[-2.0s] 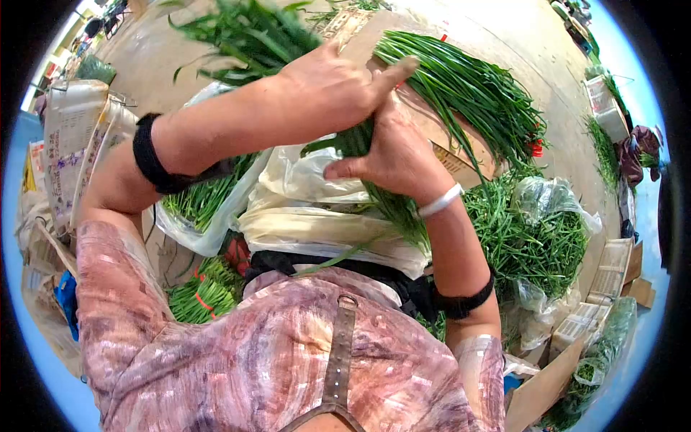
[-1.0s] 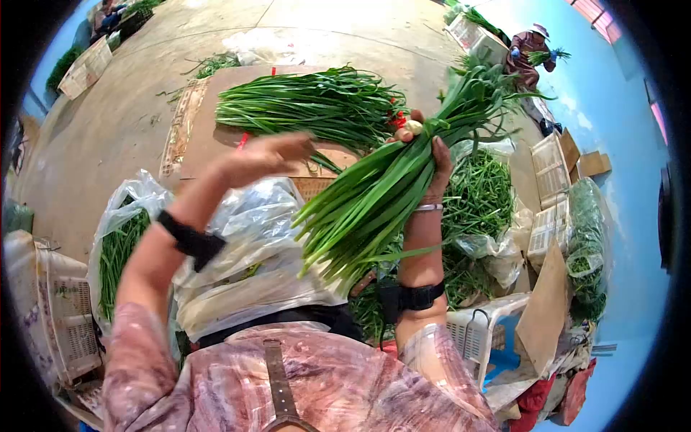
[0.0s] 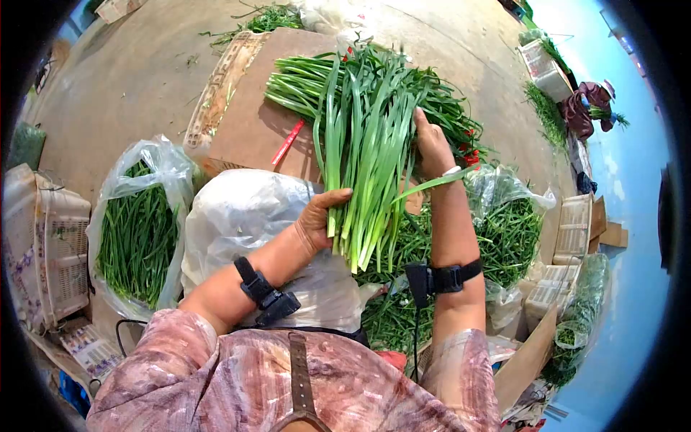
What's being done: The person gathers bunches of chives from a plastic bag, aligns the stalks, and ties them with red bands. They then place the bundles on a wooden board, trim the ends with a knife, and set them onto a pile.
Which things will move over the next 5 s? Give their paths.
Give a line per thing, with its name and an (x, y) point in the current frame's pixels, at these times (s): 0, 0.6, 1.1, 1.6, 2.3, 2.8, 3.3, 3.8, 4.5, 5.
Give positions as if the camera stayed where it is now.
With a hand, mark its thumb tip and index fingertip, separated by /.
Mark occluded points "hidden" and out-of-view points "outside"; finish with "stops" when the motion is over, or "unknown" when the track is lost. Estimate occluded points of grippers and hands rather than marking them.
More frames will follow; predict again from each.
bunch of green chives: (369, 157) (371, 157) (366, 157) (376, 171) (465, 108) (446, 81) (510, 136) (505, 194) (513, 212) (500, 218)
left hand: (347, 189)/(377, 188) (358, 183)/(382, 188) (371, 195)/(386, 202) (374, 228)/(385, 225) (403, 175)/(427, 126) (370, 149)/(404, 103) (421, 172)/(465, 100) (450, 216)/(477, 203) (323, 215)/(327, 189) (417, 259)/(441, 181)
right hand: (421, 107)/(404, 126) (427, 191)/(392, 188) (363, 162)/(375, 158) (388, 165)/(361, 162) (415, 133)/(433, 108) (377, 131)/(396, 108) (466, 135)/(478, 122) (515, 192)/(506, 166) (519, 213)/(516, 190) (484, 214)/(481, 196)

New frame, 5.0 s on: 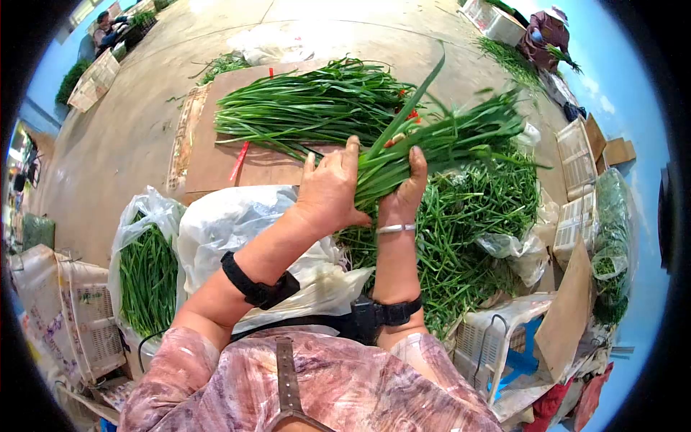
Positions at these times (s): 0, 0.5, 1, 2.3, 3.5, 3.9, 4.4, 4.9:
bunch of green chives: (432, 146) (442, 186) (330, 237) (292, 262) (269, 104) (278, 109) (288, 108) (286, 115)
left hand: (365, 217)/(349, 134) (353, 212)/(358, 185) (247, 281)/(253, 257) (222, 309)/(262, 330) (216, 159)/(207, 115) (241, 101)/(248, 73) (243, 123)/(254, 87) (241, 108)/(245, 88)
right hand: (412, 148)/(405, 134) (412, 184)/(403, 173) (453, 222)/(452, 220) (299, 324)/(236, 259) (264, 85)/(260, 76) (267, 102)/(268, 96) (262, 77)/(267, 75) (267, 91)/(270, 94)

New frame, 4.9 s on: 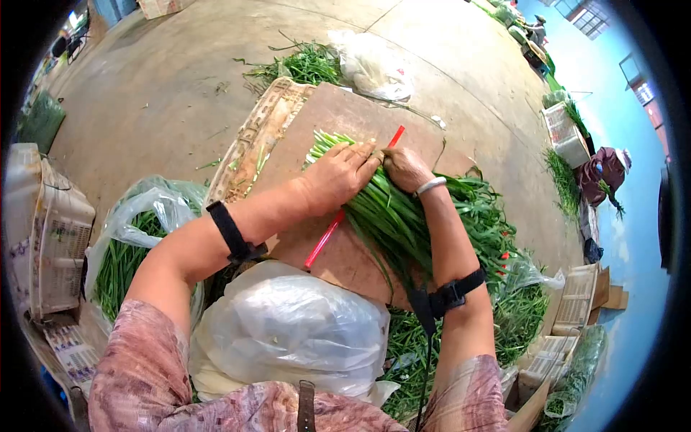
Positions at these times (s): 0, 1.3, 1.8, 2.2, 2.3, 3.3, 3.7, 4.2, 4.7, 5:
bunch of green chives: (402, 211) (395, 205) (398, 215) (401, 216) (402, 217) (414, 215) (425, 219) (429, 218) (426, 227) (423, 227)
red tie band: (331, 230) (331, 230) (331, 230) (331, 230) (335, 232) (332, 243) (380, 181) (374, 203) (369, 217) (368, 219)
left hand: (360, 175)/(378, 152) (358, 184)/(376, 161) (359, 185)/(385, 147) (346, 202)/(384, 155) (344, 204)/(380, 160) (346, 204)/(376, 169) (353, 199)/(382, 163) (352, 207)/(373, 173) (355, 224)/(376, 190) (365, 204)/(378, 196)
right hand: (386, 156)/(384, 156) (353, 121)/(350, 120) (386, 170)/(374, 164) (393, 169)/(378, 164) (395, 162)/(388, 160) (354, 243)/(355, 234) (352, 227)/(354, 224) (388, 181)/(390, 178) (373, 194)/(378, 196) (377, 194)/(381, 195)

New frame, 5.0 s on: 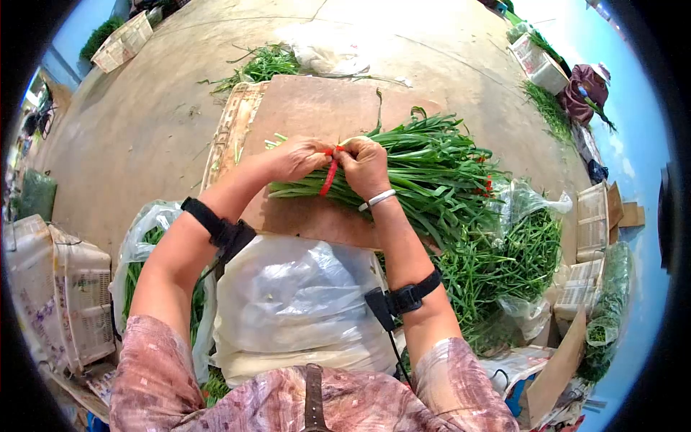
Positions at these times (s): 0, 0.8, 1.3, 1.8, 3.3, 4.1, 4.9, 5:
red tie band: (330, 171) (322, 174) (326, 174) (326, 180) (322, 145) (323, 189) hidden hidden
left hand: (324, 159)/(336, 151) (316, 148)/(319, 148) (313, 154)/(320, 145) (329, 155)/(314, 135) (322, 144)/(318, 131) (320, 149)/(315, 142) (335, 192)/(338, 189) (338, 199)/(342, 193)
right hand: (335, 150)/(340, 149) (326, 147)/(324, 141) (331, 146)/(331, 147) (329, 144)/(328, 145) (325, 166)/(329, 162) (331, 173)/(328, 167) (320, 164)/(318, 160) (317, 162)/(317, 159)

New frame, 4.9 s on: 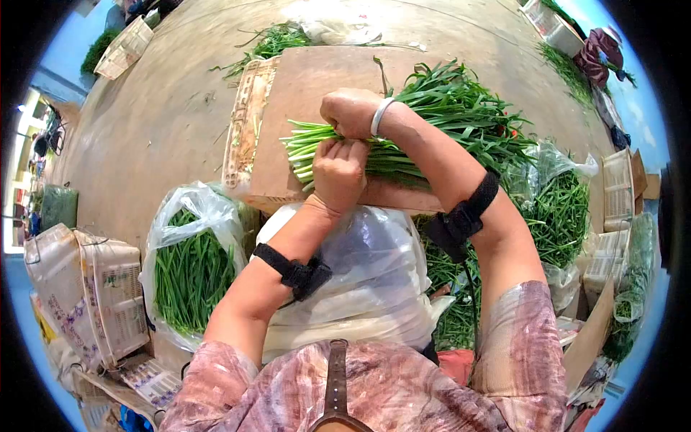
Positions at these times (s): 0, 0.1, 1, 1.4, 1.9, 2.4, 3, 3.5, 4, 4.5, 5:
bunch of green chives: (405, 135) (405, 135) (405, 135) (405, 135) (409, 136) (416, 120) (385, 170) (385, 160) (376, 158) (359, 157) (348, 157)
metal knife: hidden hidden hidden hidden hidden hidden (503, 283) (466, 274) (471, 301) (488, 289) (483, 203)
left hand: (359, 152)/(361, 148) (363, 158)/(366, 152) (348, 129)/(344, 111) (357, 147)/(354, 134) (362, 183)/(362, 181) (336, 73)/(317, 45) (435, 197)/(464, 141) (437, 203)/(470, 139) (439, 201)/(459, 137) (436, 203)/(460, 143) (433, 194)/(445, 155)
right hand: (341, 126)/(338, 122) (338, 124)/(337, 121) (375, 146)/(373, 144) (351, 117)/(353, 116) (320, 128)/(341, 128) (363, 55)/(373, 23) (464, 248)/(457, 243) (435, 286)/(435, 290) (457, 313)/(453, 317) (472, 320)/(479, 315) (464, 254)/(467, 255)

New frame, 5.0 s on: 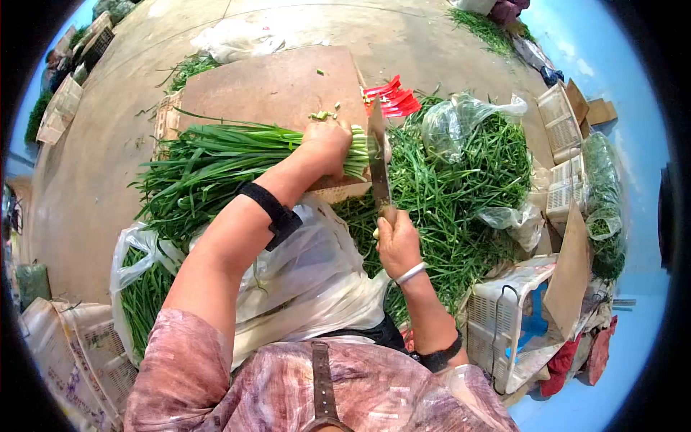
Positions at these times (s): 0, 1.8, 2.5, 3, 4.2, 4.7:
bunch of green chives: (254, 160) (255, 156) (181, 204) hidden outside outside
red tie band: hidden hidden (268, 115) hidden outside hidden
metal knife: (378, 160) (435, 228) hidden hidden hidden hidden
left hand: (334, 169)/(337, 130) (341, 179)/(342, 113) (261, 161)/(223, 120) unknown
right hand: (380, 216)/(385, 217) (418, 251)/(417, 255) (340, 147)/(336, 130) unknown

